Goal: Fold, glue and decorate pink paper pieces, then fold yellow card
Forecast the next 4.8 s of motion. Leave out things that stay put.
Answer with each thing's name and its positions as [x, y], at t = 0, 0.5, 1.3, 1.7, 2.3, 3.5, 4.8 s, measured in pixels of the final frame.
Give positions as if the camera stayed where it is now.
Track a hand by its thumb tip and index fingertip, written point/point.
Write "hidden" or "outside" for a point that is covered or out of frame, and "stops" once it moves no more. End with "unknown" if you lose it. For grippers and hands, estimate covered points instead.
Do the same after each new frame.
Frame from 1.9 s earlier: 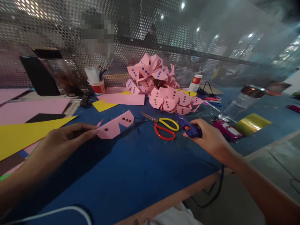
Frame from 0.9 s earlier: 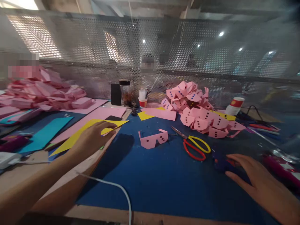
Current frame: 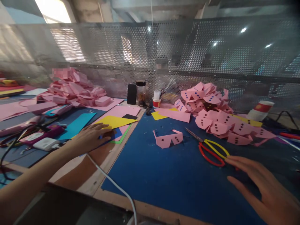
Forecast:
pink dotted folded paper piece: [168, 139] [168, 139] [168, 139] [164, 140] [163, 121] [170, 124] [170, 124]
red and yellow scissors: [207, 148] [207, 148] [207, 148] [207, 148] [207, 148] [206, 147] [187, 137]
brown card piece: hidden hidden [136, 103] [139, 111] [138, 111] [148, 119] [154, 126]
large yellow triangular card: [110, 122] [109, 122] [96, 124] stops
left hand: [111, 136]/[112, 130] [111, 135]/[109, 134] [130, 103]/[128, 101] [134, 109]/[132, 108] [133, 109]/[132, 107] [143, 118]/[142, 117] [147, 121]/[146, 121]
right hand: [232, 178]/[229, 161] [230, 174]/[224, 158] [202, 147]/[197, 142] [171, 136]/[168, 136] [168, 118]/[167, 119] [206, 146]/[205, 141] [180, 142]/[178, 138]

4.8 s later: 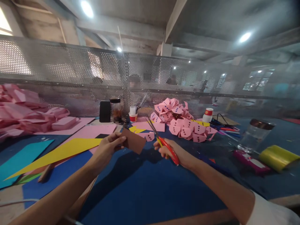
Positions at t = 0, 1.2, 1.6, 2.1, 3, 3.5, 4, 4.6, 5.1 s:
red and yellow scissors: [162, 144] [167, 149] [164, 157] [163, 158] [161, 158] [161, 158] [160, 159] stops
brown card piece: [133, 141] [131, 136] [129, 135] [130, 136] stops
left hand: [126, 137]/[125, 138] [138, 137]/[136, 143] [135, 135]/[132, 141] [136, 137]/[129, 147] [136, 138]/[137, 139] [136, 138]/[137, 137] [136, 138]/[137, 137] stops
right hand: [158, 150]/[156, 147] [158, 158]/[160, 156] [160, 160]/[166, 160] [159, 160]/[164, 161] [159, 160]/[164, 162] [159, 160]/[165, 162] stops

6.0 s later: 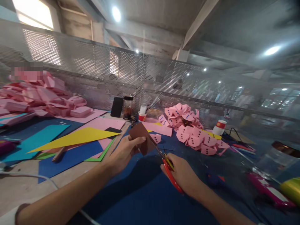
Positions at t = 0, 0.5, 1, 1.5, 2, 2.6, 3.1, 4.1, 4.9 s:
brown card piece: [142, 138] [145, 142] [145, 142] [145, 142] [145, 142] [145, 142] [145, 142] [145, 142] [149, 147]

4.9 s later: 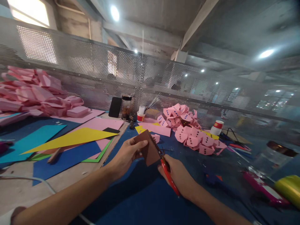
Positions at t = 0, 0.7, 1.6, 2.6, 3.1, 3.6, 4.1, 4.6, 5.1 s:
red and yellow scissors: [164, 166] [165, 166] [164, 166] [165, 168] [172, 155] [184, 153] [184, 148] [181, 149] [186, 145]
brown card piece: [148, 148] [148, 148] [149, 150] [150, 152] [121, 142] [101, 135] [104, 139] stops
right hand: [161, 166]/[164, 170] [164, 167]/[166, 171] [163, 168]/[164, 170] [165, 169]/[166, 172] [167, 156]/[175, 161] [179, 156]/[186, 156] [184, 150]/[187, 149] [182, 151]/[183, 148] [184, 150]/[188, 147]

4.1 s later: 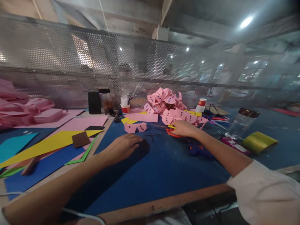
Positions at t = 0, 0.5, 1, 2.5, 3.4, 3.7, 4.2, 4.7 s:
red and yellow scissors: [170, 130] [168, 131] [170, 127] [163, 127] [161, 130] [161, 129] [158, 133] [156, 136]
left hand: [139, 145]/[145, 142] [140, 142]/[144, 143] [139, 142]/[141, 142] [141, 139]/[144, 140] [139, 134]/[139, 136] [140, 135]/[139, 135] [141, 136]/[140, 136] [142, 137]/[140, 138]
right hand: [169, 132]/[173, 130] [169, 133]/[170, 130] [168, 131]/[172, 128] [158, 132]/[163, 130] [155, 135]/[159, 133] [155, 132]/[158, 134] [151, 137]/[155, 136] [150, 142]/[154, 139]

